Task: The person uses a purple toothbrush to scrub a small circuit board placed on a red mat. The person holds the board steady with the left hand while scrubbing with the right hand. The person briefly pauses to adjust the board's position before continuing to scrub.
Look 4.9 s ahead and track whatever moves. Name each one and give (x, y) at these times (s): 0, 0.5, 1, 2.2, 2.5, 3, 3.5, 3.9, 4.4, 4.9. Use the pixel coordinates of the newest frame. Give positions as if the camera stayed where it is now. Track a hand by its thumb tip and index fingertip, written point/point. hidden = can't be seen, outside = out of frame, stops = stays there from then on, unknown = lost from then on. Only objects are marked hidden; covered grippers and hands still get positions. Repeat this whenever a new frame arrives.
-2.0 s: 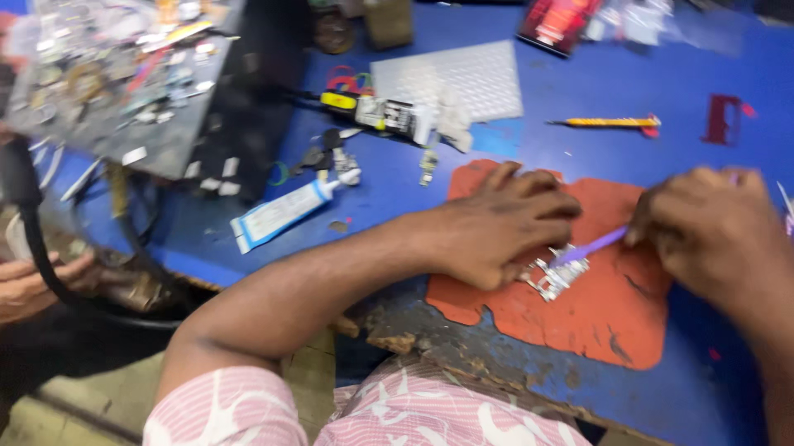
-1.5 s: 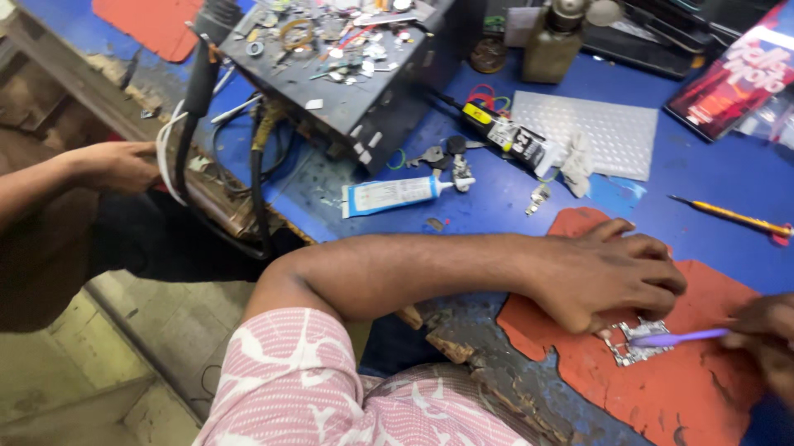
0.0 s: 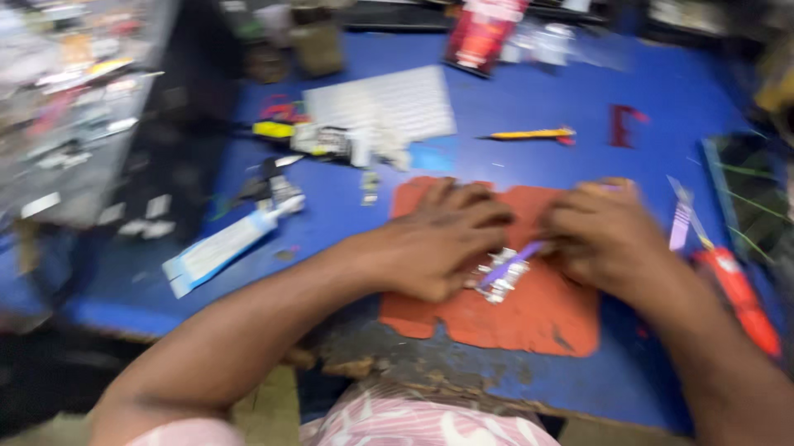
purple toothbrush: (531, 249) (545, 232) (523, 251) (544, 235) (547, 238) (520, 263) (556, 239) (550, 241) (529, 263) (550, 238)
right hand: (557, 250)/(553, 241) (562, 234)/(566, 225) (549, 246)/(549, 248) (559, 238)/(562, 236) (559, 241)/(563, 232) (549, 261)/(551, 254) (569, 241)/(570, 232) (565, 247)/(567, 237) (553, 264)/(554, 255) (562, 244)/(565, 235)

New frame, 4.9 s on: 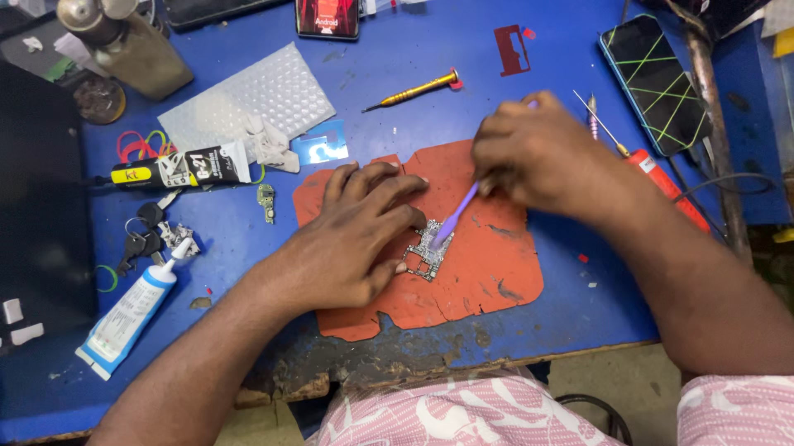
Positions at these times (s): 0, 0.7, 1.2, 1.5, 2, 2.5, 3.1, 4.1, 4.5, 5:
purple toothbrush: (473, 192) (466, 207) (477, 201) (472, 207) (453, 216) (470, 188) (474, 187) (461, 195) (452, 219) (476, 184)
left hand: (397, 257)/(419, 223) (397, 264)/(420, 225) (396, 271)/(422, 225) (397, 272)/(423, 225) (396, 271)/(422, 224) (394, 263)/(419, 227) (394, 269)/(421, 226) stops
right hand: (487, 194)/(485, 185) (487, 206)/(481, 200) (496, 196)/(495, 189) (496, 200)/(490, 195) (483, 205)/(478, 201) (488, 186)/(486, 184) (489, 190)/(485, 182) (481, 201)/(479, 195) (481, 212)/(477, 206) (486, 186)/(486, 181)

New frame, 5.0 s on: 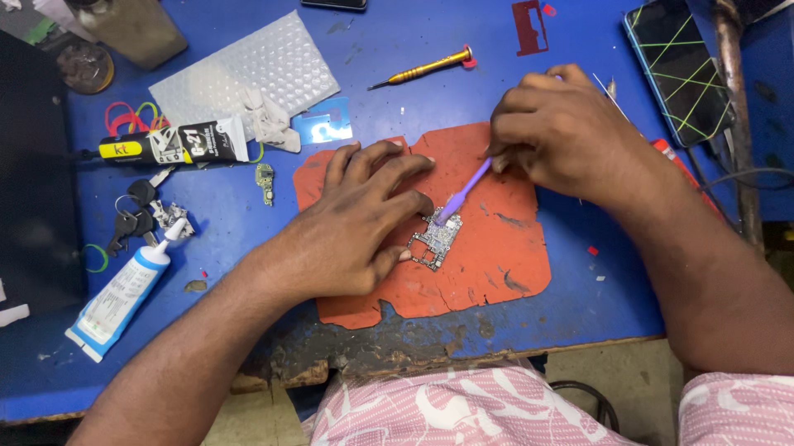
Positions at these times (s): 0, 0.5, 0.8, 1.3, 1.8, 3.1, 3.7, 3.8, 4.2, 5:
purple toothbrush: (485, 167) (458, 204) (464, 191) (473, 187) (472, 185) (489, 174) (486, 188) (476, 195) (471, 198) (470, 184)
right hand: (496, 169)/(496, 163) (485, 197)/(483, 192) (486, 191)/(484, 183) (493, 182)/(491, 176) (490, 192)/(489, 182) (505, 176)/(499, 174) (503, 183)/(503, 181) (503, 197)/(492, 190) (495, 192)/(489, 190) (491, 181)/(491, 176)

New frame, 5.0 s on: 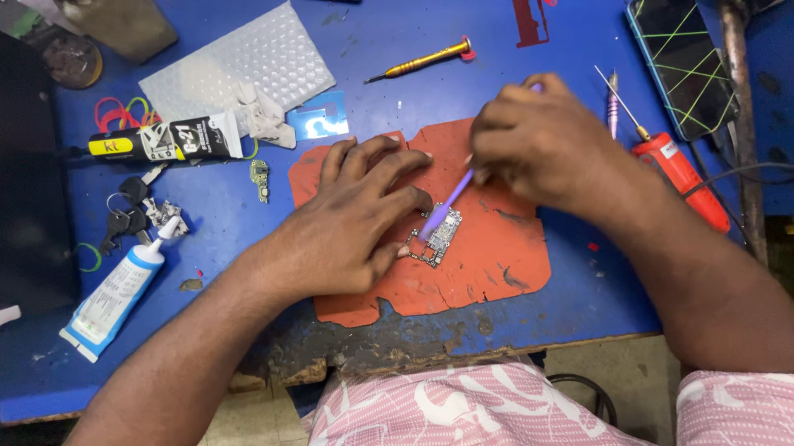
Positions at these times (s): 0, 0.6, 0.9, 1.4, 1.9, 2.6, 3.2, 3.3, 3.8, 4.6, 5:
purple toothbrush: (466, 178) (455, 195) (454, 197) (478, 165) (459, 185) (480, 160) (487, 159) (465, 190) (479, 172) (462, 190) (542, 157)
left hand: (394, 250)/(425, 205) (394, 248)/(425, 203) (394, 249)/(423, 204) (393, 245)/(423, 205) (392, 248)/(423, 204) (391, 246)/(422, 205) (395, 249)/(424, 204) (394, 252)/(425, 203) (395, 250)/(427, 205) (398, 251)/(431, 202) (438, 239)/(468, 208)
right hand: (488, 175)/(488, 170) (487, 193)/(485, 186) (483, 189)/(478, 185) (494, 166)/(495, 158) (481, 179)/(479, 177) (493, 169)/(493, 163) (501, 160)/(498, 156) (488, 181)/(485, 181) (497, 171)/(495, 162) (490, 183)/(485, 183) (518, 151)/(510, 148)

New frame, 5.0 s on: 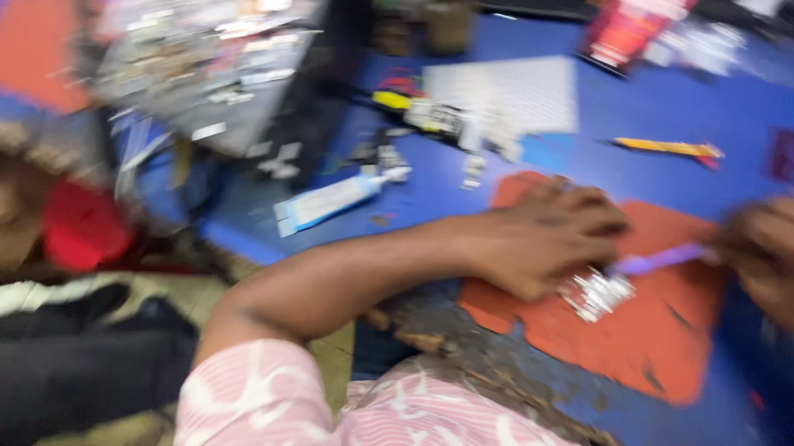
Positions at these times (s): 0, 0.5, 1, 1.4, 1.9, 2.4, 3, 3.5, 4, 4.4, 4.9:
purple toothbrush: (695, 251) (629, 177) (616, 133) (544, 211) (540, 207) (546, 211) (555, 210) (551, 200) (556, 214) (552, 220) (550, 228)
left hand: (558, 284)/(600, 267) (583, 204)/(610, 160) (551, 157)/(561, 136) (530, 201)/(530, 195) (527, 194)/(527, 190) (534, 200)/(537, 197) (546, 198)/(549, 197) (542, 189)/(546, 189) (542, 199)/(543, 200) (538, 211)/(537, 211) (530, 214)/(534, 215)
right hand: (669, 237)/(663, 231) (637, 189)/(636, 186) (638, 162)/(634, 152) (665, 177)/(652, 159) (636, 188)/(617, 174) (623, 194)/(610, 181) (619, 197)/(606, 182) (619, 193)/(612, 183) (615, 194)/(608, 185) (613, 201)/(605, 189) (615, 201)/(606, 187)

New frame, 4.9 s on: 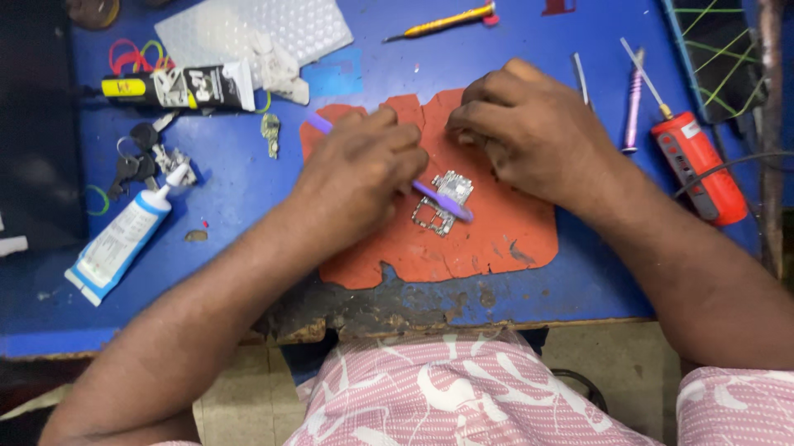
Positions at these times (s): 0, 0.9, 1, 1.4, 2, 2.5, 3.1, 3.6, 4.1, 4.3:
purple toothbrush: (418, 187) (424, 193) (402, 173) (412, 186) (413, 179) (414, 163) (408, 159) (418, 159) (428, 173) (415, 165)
left hand: (395, 177)/(396, 179) (402, 183)/(401, 185) (389, 172)/(389, 173) (392, 176)/(393, 178) (390, 170)/(395, 171) (395, 161)/(400, 156) (394, 156)/(395, 151) (400, 155)/(402, 154) (410, 173)/(415, 166) (402, 167)/(406, 160)

